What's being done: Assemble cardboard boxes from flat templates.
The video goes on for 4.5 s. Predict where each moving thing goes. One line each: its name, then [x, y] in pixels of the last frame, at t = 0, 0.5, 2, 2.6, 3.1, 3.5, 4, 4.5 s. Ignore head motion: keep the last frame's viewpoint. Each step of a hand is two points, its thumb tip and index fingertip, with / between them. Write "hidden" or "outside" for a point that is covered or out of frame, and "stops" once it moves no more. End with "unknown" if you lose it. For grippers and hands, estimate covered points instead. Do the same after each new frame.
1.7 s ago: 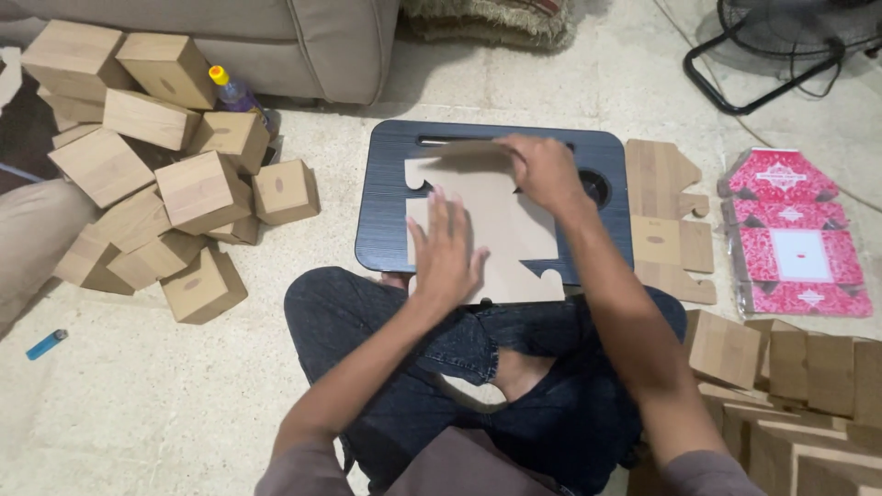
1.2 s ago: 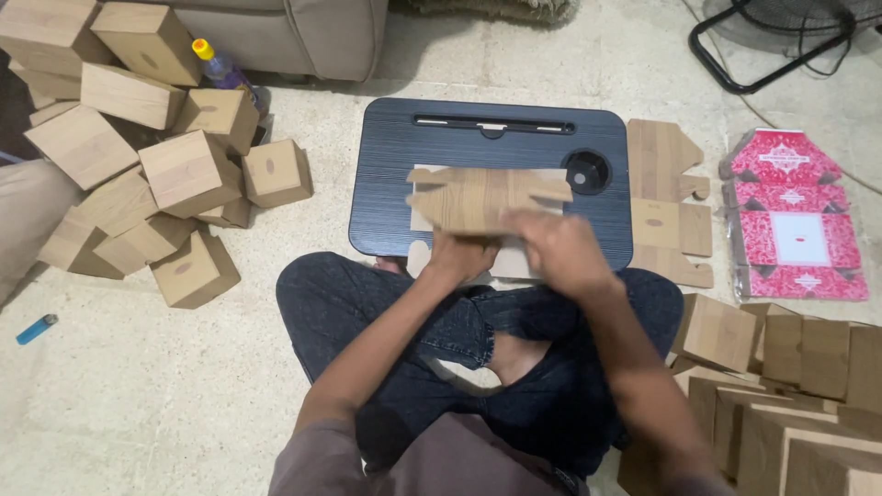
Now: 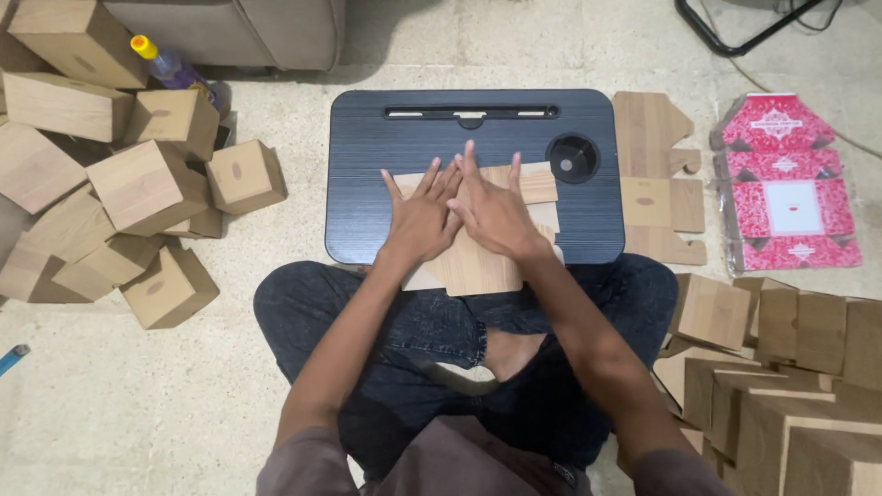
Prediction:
wood-grain cardboard box template: [478, 226] [479, 233] [456, 171] [462, 159] [460, 162] [441, 156] [408, 236] [428, 235]
left hand: [460, 213]/[464, 173] [392, 230]/[418, 166] [445, 244]/[454, 239] [458, 273]/[469, 247] [443, 256]/[451, 243] [451, 251]/[468, 237] [487, 227]/[478, 193] [493, 183]/[494, 183]
right hand: [447, 200]/[465, 144] [568, 223]/[537, 165] [489, 242]/[482, 229] [469, 280]/[451, 238] [527, 250]/[556, 195] [505, 213]/[523, 199] [509, 207]/[512, 197] [513, 174]/[507, 171]

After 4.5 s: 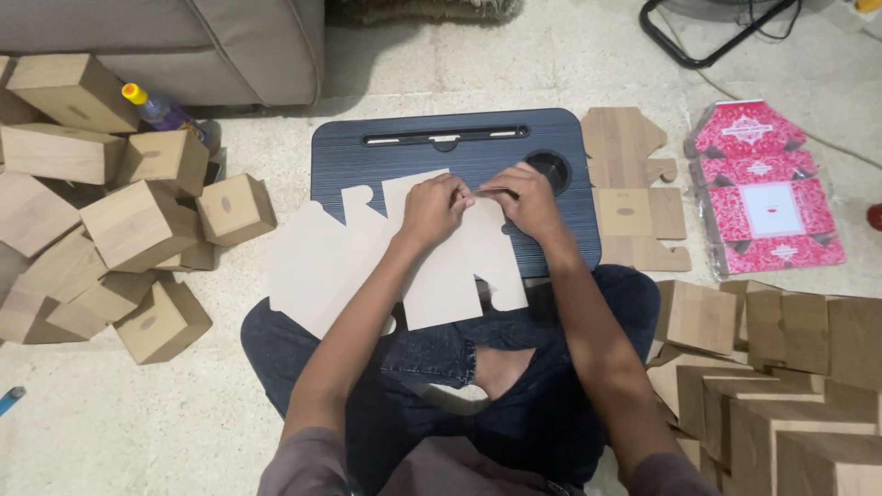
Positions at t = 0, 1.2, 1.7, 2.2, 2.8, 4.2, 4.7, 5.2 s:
wood-grain cardboard box template: [407, 255] [400, 252] [415, 261] [412, 269] [410, 268] [452, 259] stops
left hand: [466, 200]/[467, 200] [406, 223]/[421, 155] [424, 234]/[420, 178] [412, 257]/[431, 230] [399, 271]/[426, 229] [398, 231]/[404, 221] [390, 247]/[400, 238] [361, 260]/[326, 212]
right hand: [486, 191]/[479, 188] [496, 204]/[507, 207] [454, 223]/[438, 156] [459, 262]/[441, 234] [457, 258]/[456, 207] [425, 219]/[418, 213] [449, 241]/[433, 232] [427, 231]/[431, 226]

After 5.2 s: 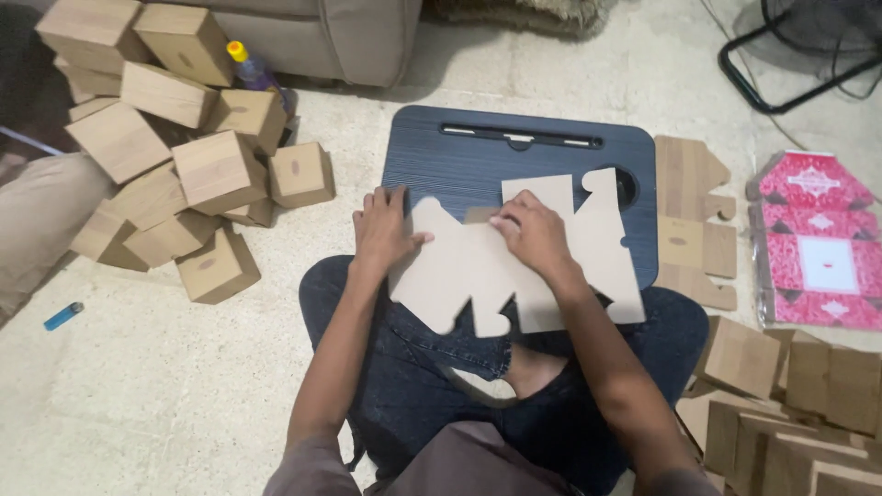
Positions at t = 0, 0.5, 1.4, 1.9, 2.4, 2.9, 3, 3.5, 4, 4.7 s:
wood-grain cardboard box template: [515, 259] [541, 231] [541, 218] [541, 210] [545, 216] [508, 215] [505, 207] [458, 210] [450, 214] [452, 225]
left hand: [429, 240]/[404, 189] [445, 212]/[438, 194] [436, 197]/[447, 198] [443, 214]/[450, 202] [423, 233]/[442, 196] [458, 216]/[431, 183] [456, 158]/[441, 176] [506, 177]/[512, 183] [510, 175]/[511, 182] [503, 213]/[513, 204]
right hand: [494, 225]/[497, 220] [518, 193]/[524, 178] [493, 199]/[470, 191] [452, 227]/[456, 196] [458, 220]/[468, 182] [546, 128]/[562, 144] [569, 131]/[583, 157] [560, 221]/[598, 180] [543, 189]/[547, 192] [548, 231]/[554, 184]

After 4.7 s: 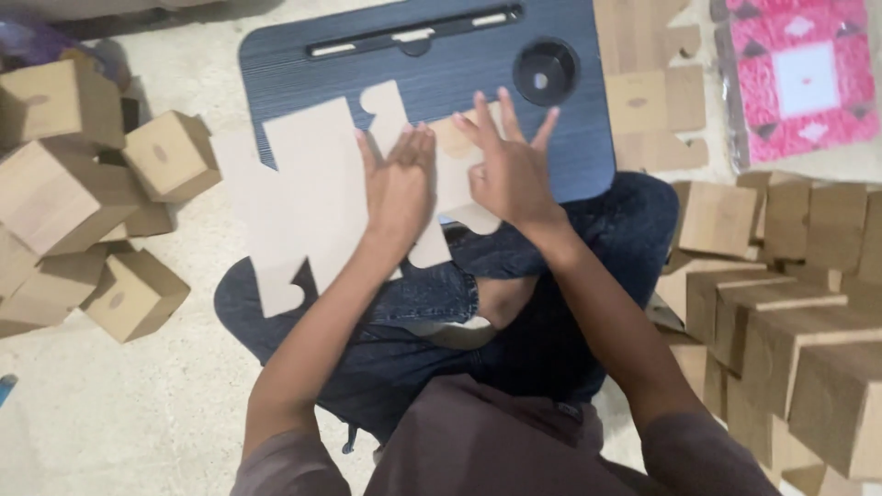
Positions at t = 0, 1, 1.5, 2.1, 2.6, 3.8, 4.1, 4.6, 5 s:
wood-grain cardboard box template: [361, 190] [374, 196] [382, 208] [374, 199] [400, 191] [390, 207] [382, 208] [453, 180] [456, 150]
left hand: [419, 154]/[430, 136] [383, 163]/[368, 93] [378, 170]/[388, 166] [346, 180]/[365, 150] [331, 190]/[318, 112] [320, 246]/[331, 183] [289, 204]/[274, 175] [310, 177]/[293, 160] [322, 176]/[320, 163]
right hand: [480, 161]/[470, 99] [447, 117]/[424, 57] [420, 161]/[397, 155] [429, 165]/[403, 137] [431, 122]/[439, 112] [394, 195]/[355, 154] [355, 235]/[325, 176] [391, 126]/[374, 109] [357, 166]/[343, 131]

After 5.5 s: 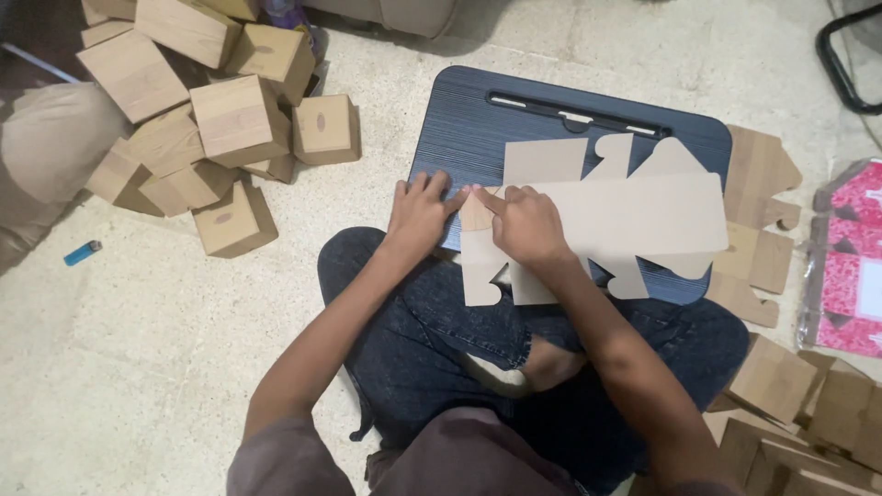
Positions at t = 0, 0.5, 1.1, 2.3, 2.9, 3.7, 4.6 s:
wood-grain cardboard box template: [582, 220] [596, 230] [610, 247] [561, 266] [552, 277] [560, 285] [565, 252]
left hand: [445, 206]/[467, 197] [419, 220]/[415, 194] [457, 293]/[442, 270] [490, 258]/[494, 260] [510, 256]/[502, 254] [523, 269]/[533, 257] [564, 316]/[558, 297]
right hand: [501, 211]/[478, 194] [523, 212]/[522, 161] [580, 224]/[595, 178] [566, 260]/[594, 300] [541, 274]/[563, 312] [544, 265]/[536, 286] [539, 290]/[545, 259]

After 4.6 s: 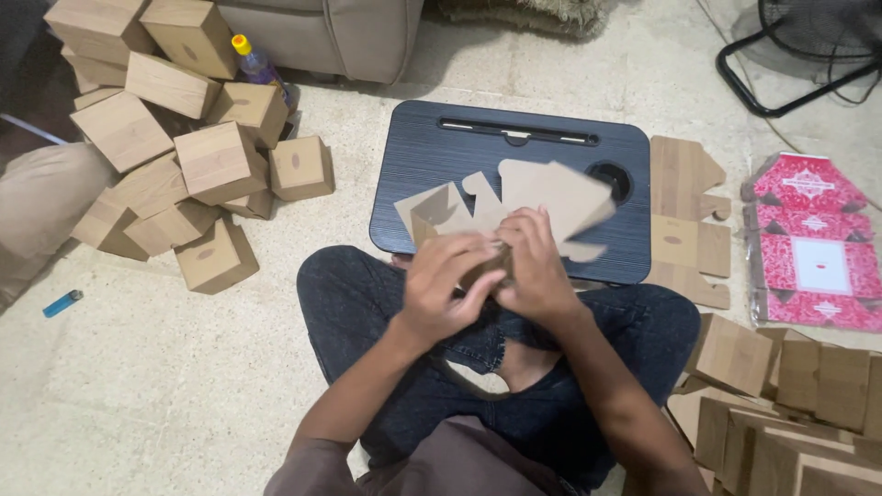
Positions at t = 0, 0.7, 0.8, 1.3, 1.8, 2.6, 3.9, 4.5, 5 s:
wood-grain cardboard box template: [504, 223] [466, 219] [469, 226] [460, 251] [467, 251] [471, 252] [475, 271] [478, 266] [488, 251]
left hand: [505, 271]/[496, 253] [470, 220]/[474, 201] [482, 224]/[486, 209] [472, 239]/[464, 254] [482, 246]/[472, 261] [493, 259]/[485, 268] [501, 257]/[500, 265] [506, 247]/[508, 255] [487, 209]/[483, 174]
right hand: [494, 270]/[491, 236] [606, 261]/[671, 148] [646, 237]/[646, 142] [569, 219]/[564, 226] [524, 216]/[539, 226] [525, 219]/[539, 232] [541, 243]/[539, 249] [534, 247]/[527, 247] [548, 241]/[535, 240]

